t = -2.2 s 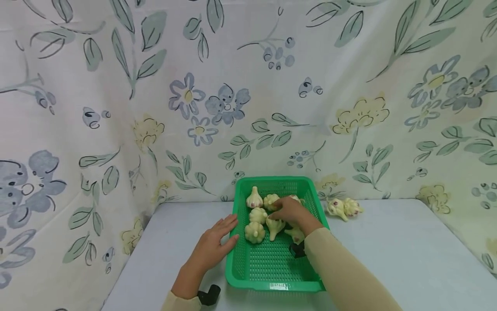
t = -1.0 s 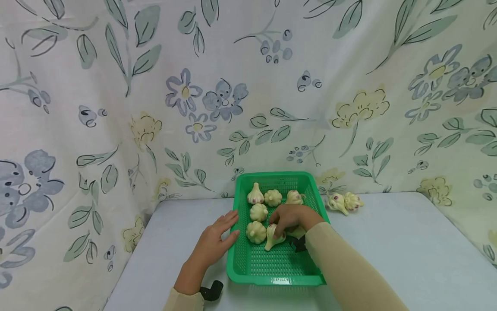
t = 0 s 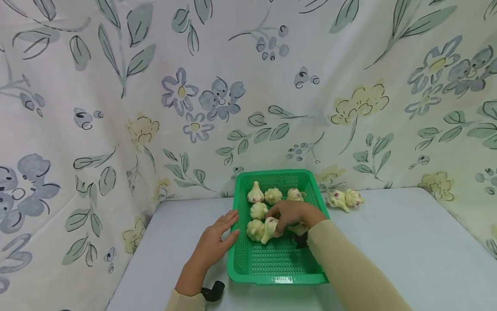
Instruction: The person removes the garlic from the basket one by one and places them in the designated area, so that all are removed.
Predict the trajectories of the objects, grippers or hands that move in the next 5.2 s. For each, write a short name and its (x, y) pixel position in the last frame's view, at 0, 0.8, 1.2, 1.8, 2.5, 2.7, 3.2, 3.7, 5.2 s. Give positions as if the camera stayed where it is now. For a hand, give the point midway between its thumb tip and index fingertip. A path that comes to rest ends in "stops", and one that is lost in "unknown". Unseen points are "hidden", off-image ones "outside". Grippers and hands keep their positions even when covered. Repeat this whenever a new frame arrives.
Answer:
white garlic bulb: (271, 227) (267, 222) (267, 218) (267, 213) (267, 205) (268, 203) (267, 202) (267, 200) (337, 160)
right hand: (270, 228) (266, 222) (266, 219) (266, 213) (266, 204) (266, 203) (266, 202) (266, 200) (338, 158)

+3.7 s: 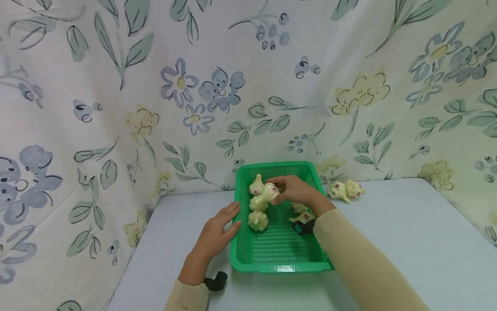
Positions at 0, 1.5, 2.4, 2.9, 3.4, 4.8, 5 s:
white garlic bulb: (269, 193) (336, 152) (374, 182) (375, 190) stops
right hand: (267, 192) (339, 149) (379, 180) (381, 187) stops

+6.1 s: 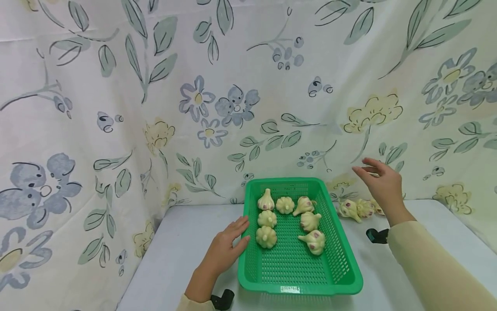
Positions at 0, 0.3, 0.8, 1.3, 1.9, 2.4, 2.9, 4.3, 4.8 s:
white garlic bulb: (266, 201) (266, 201) (266, 201) (266, 201) (266, 201) (264, 201) (264, 208) (265, 212) (265, 213)
right hand: (361, 164) (336, 153) (299, 153) (271, 167) (267, 186) (263, 198) (265, 206) (265, 211) (265, 213)

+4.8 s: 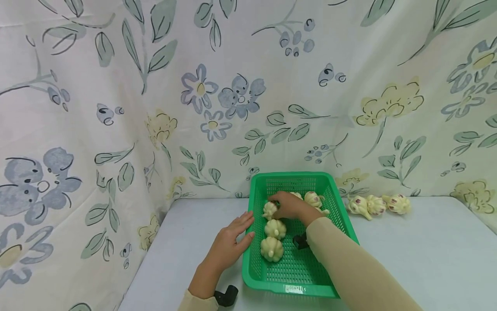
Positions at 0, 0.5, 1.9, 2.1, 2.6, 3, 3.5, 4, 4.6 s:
white garlic bulb: (270, 209) (269, 211) (272, 197) (273, 191) (284, 179) (298, 165) (335, 158) (375, 175) (422, 191)
right hand: (271, 209) (272, 210) (267, 197) (268, 191) (279, 176) (295, 163) (335, 156) (375, 170) (425, 188)

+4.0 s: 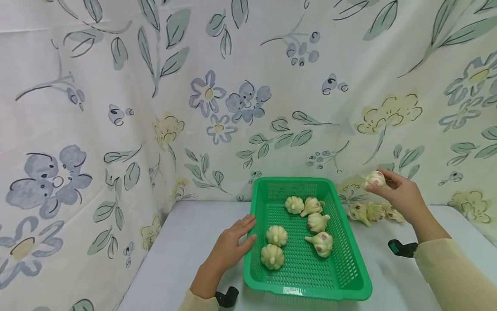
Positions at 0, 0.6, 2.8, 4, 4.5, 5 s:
white garlic bulb: (375, 181) (420, 198) (423, 215) (422, 213) (421, 215) (418, 215)
right hand: (375, 177) (423, 195) (432, 215) (430, 215) (437, 215) (439, 208)

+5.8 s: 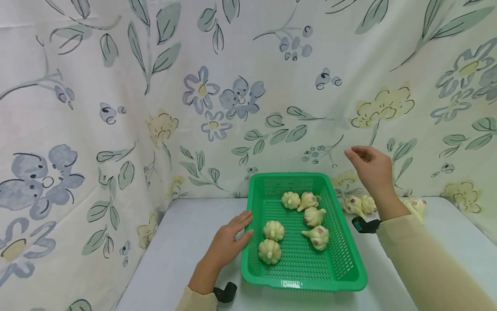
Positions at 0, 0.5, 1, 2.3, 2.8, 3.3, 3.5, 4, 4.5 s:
white garlic bulb: (290, 200) (290, 200) (290, 200) (290, 200) (289, 202) (289, 208) (289, 209) (288, 214) (288, 209)
right hand: (350, 150) (304, 153) (295, 170) (289, 192) (289, 195) (285, 202) (284, 203) (283, 208) (281, 204)

